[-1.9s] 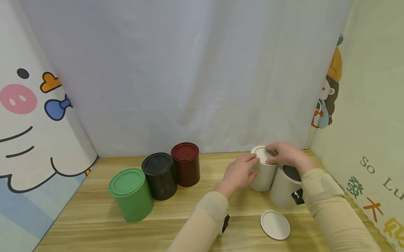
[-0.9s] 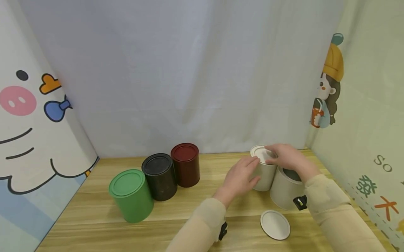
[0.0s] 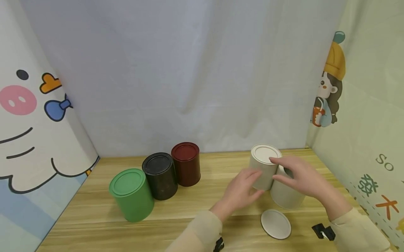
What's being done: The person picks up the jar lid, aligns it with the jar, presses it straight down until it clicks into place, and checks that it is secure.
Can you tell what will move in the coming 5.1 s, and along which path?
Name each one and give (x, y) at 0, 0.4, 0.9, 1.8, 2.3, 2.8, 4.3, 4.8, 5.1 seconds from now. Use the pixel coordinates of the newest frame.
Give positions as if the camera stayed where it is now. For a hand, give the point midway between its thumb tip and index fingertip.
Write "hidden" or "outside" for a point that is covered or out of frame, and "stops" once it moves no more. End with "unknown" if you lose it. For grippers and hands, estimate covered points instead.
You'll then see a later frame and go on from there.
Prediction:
round white jar lid: (276, 224) (276, 224) (276, 224) (276, 224) (276, 224) (276, 225) (275, 222) (274, 207) (275, 200)
left hand: (257, 177) (260, 186) (263, 197) (260, 211) (260, 214) (259, 217) (259, 214) (259, 199) (260, 193)
right hand: (264, 166) (274, 183) (281, 203) (276, 219) (274, 220) (271, 220) (268, 217) (267, 203) (268, 197)

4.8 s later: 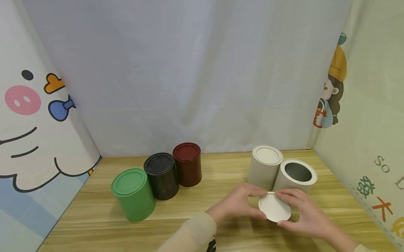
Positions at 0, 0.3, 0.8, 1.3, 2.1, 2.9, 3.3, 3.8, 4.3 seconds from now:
round white jar lid: (275, 207) (276, 200) (280, 190) (291, 178) (298, 171) stops
left hand: (260, 200) (261, 194) (265, 184) (273, 172) (280, 177) (283, 182) (284, 185) unknown
right hand: (268, 204) (269, 197) (273, 189) (285, 177) (292, 170) stops

